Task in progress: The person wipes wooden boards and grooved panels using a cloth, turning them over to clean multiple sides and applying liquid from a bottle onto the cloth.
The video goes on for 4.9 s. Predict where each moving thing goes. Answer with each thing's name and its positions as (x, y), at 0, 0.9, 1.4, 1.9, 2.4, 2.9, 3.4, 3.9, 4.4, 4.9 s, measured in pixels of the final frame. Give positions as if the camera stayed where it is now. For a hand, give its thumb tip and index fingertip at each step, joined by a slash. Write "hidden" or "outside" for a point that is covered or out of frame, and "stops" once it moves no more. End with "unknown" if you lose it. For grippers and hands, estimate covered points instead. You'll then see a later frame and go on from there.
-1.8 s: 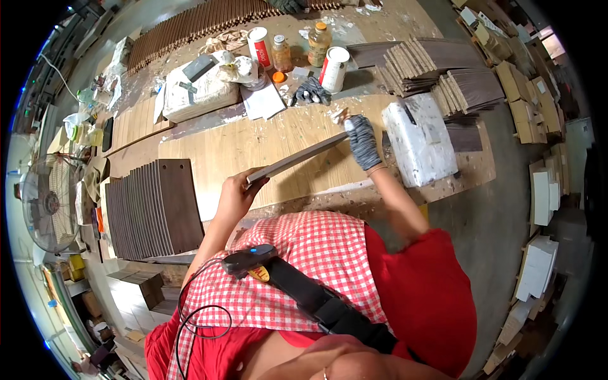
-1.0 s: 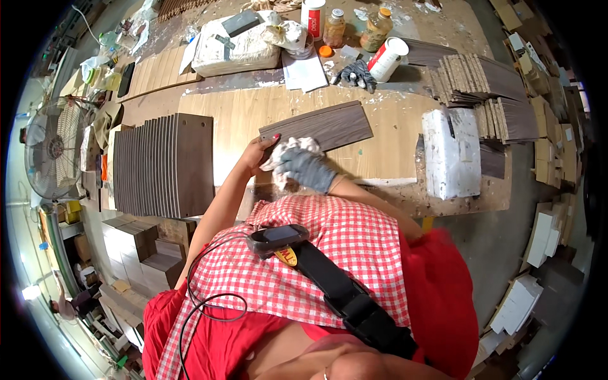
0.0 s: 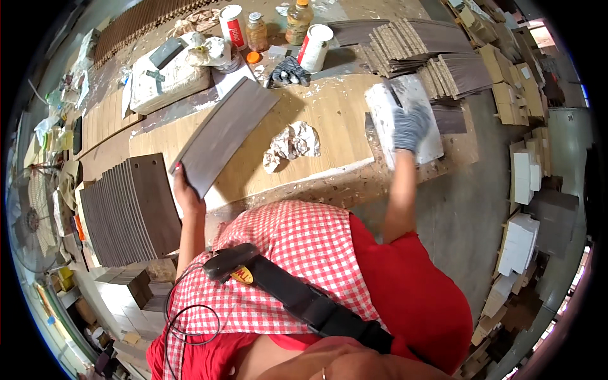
dark grooved wooden panel: (222, 133) (254, 118) (247, 102) (251, 106) (255, 126) (279, 126) (259, 144) (254, 131) (263, 151) (264, 149)
small white-gray sanding block: (381, 108) (314, 102) (252, 165) (290, 112) (341, 75) (231, 147) (315, 93) (356, 88) (303, 135) (269, 184)
left hand: (177, 169)/(184, 160) (221, 142)/(220, 140) (217, 135)/(217, 131) (215, 138)/(215, 132) (217, 150)/(214, 143) (234, 160)/(226, 145) (225, 163)/(219, 154) (225, 169)/(221, 158) (238, 185)/(247, 173) (236, 182)/(247, 169)
right hand: (395, 109)/(406, 102) (308, 114)/(317, 96) (259, 175)/(252, 152) (288, 125)/(289, 103) (326, 86)/(334, 74) (236, 163)/(232, 135) (307, 105)/(316, 90) (353, 95)/(357, 86) (300, 154)/(304, 129) (273, 201)/(265, 182)

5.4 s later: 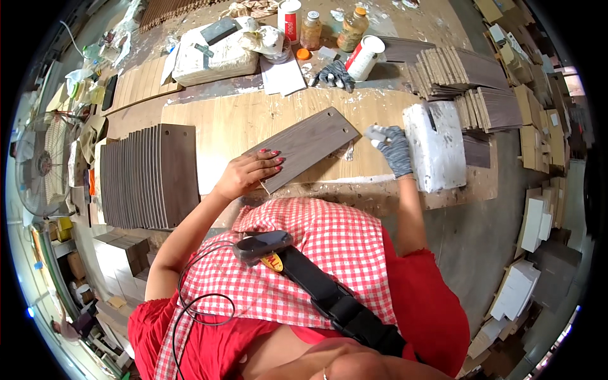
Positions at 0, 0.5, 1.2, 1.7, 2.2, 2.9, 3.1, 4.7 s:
dark grooved wooden panel: (301, 147) (298, 148) (296, 146) (299, 143) (311, 107) (501, 185) (481, 170) (478, 151)
stained white cloth: (346, 152) (346, 152) (346, 152) (346, 152) (346, 152) (346, 152) (346, 152) (320, 136)
small white-gray sanding block: (376, 134) (450, 151) (353, 140) (397, 116) (373, 131) (449, 146) stops
left hand: (264, 179)/(277, 169) (266, 177)/(233, 144) (264, 172)/(232, 136) (259, 166)/(274, 159) (248, 141)/(249, 132) (194, 157)/(190, 146) (173, 164)/(162, 155) (185, 194)/(159, 184)
right hand: (376, 144)/(378, 129) (448, 150)/(457, 146) (352, 145)/(349, 137) (390, 129)/(404, 112) (372, 135)/(372, 122) (507, 202)/(502, 200) (490, 185)/(485, 185) (328, 133)/(321, 121)

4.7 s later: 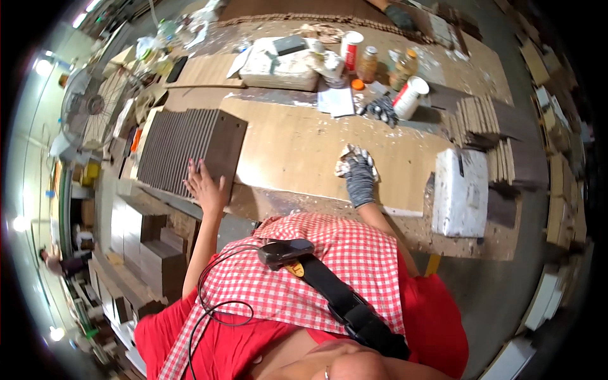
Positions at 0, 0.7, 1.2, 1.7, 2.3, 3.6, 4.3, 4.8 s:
stained white cloth: (354, 161) (303, 168) (356, 153) (358, 170) hidden (403, 48) (491, 95) (485, 50)
orange-capped bottle of yellow liquid: (403, 70) (403, 70) (403, 70) (403, 70) (403, 70) (396, 72) (500, 65) (453, 66)
left hand: (218, 183)/(198, 167) (292, 176)/(292, 171) (219, 181)/(205, 162) (215, 183)/(201, 162) (210, 183)/(199, 162) (219, 179)/(214, 171) stops
right hand: (362, 161)/(358, 149) (295, 177)/(296, 165) (350, 156)/(354, 145) (352, 169)/(349, 156) unknown

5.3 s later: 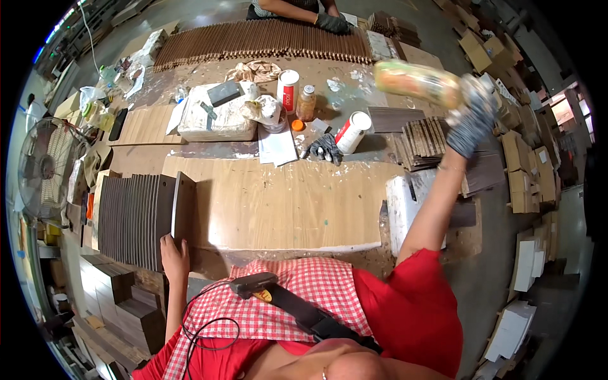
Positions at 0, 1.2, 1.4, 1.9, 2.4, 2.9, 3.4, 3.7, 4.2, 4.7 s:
dark grooved wooden panel: (182, 213) (223, 204) (291, 199) (297, 212) (285, 208) (309, 198) (300, 203) (293, 203) (307, 201) (297, 208)
stained white cloth: (478, 95) (427, 102) (382, 146) (311, 198) (306, 196) (268, 210) (363, 161) (320, 183) (257, 210) (310, 180)
orange-capped bottle of yellow liquid: (420, 84) (344, 102) stops
left hand: (182, 241)/(172, 235) (211, 234)/(208, 232) (263, 223)/(261, 218) (279, 222)/(277, 213) (260, 225)/(263, 219) (257, 227)/(259, 219) (259, 224)/(262, 220) (260, 223)/(261, 218) (258, 220)/(259, 211) (262, 226)/(264, 219)
right hand: (470, 93)/(472, 85) (428, 100)/(429, 89) (383, 148)/(387, 134) (302, 207)/(301, 200) (304, 200)/(304, 188) (264, 218)/(262, 209) (363, 164)/(364, 160) (317, 187)/(321, 178) (248, 225)/(243, 211) (310, 192)/(305, 177)

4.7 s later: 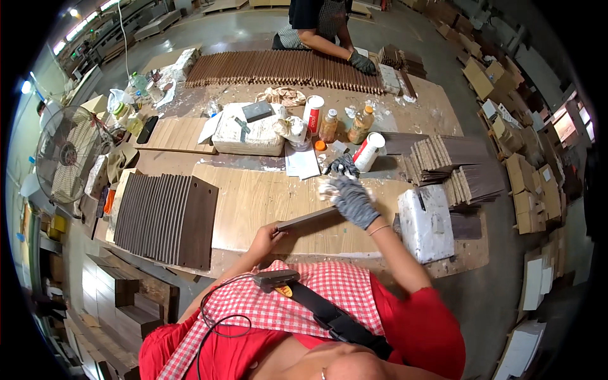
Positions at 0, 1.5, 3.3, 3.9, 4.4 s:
dark grooved wooden panel: (318, 218) (327, 207) (327, 199) (319, 208) (323, 224)
stained white cloth: (333, 189) (287, 217) (307, 224) (407, 195) (356, 211)
left hand: (285, 234)/(288, 228) (277, 234)/(278, 220) (285, 219)/(289, 214) (279, 228)/(281, 220) (280, 232)/(292, 218)
right hand: (333, 199)/(329, 186) (272, 229)/(273, 217) (306, 238)/(303, 224) (406, 202)/(409, 192) (357, 217)/(356, 210)

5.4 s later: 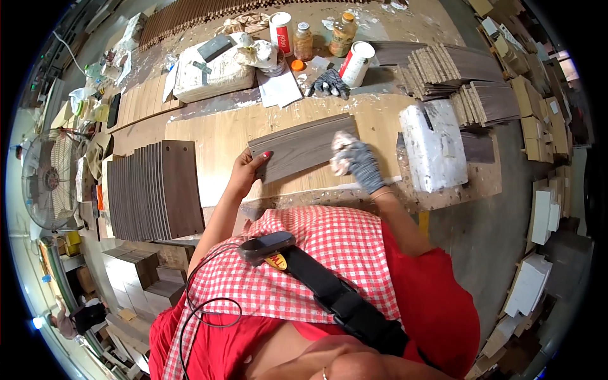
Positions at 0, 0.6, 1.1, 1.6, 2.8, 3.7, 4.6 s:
dark grooved wooden panel: (303, 148) (333, 141) (322, 149) (342, 143) (315, 142) (301, 136) (355, 148)
stained white cloth: (341, 152) (270, 137) (376, 119) (287, 128) (298, 155) (369, 112) (353, 169)
left hand: (264, 155)/(266, 151) (275, 158)/(279, 143) (285, 161)/(283, 158) (286, 160)/(289, 154) (275, 153)/(277, 155) (242, 153)/(251, 148) (292, 154)/(301, 138)
right hand: (345, 158)/(340, 150) (279, 143)/(268, 132) (378, 126)/(378, 117) (281, 146)/(286, 122) (306, 169)/(298, 156) (365, 117)/(365, 115) (363, 145)/(366, 151)

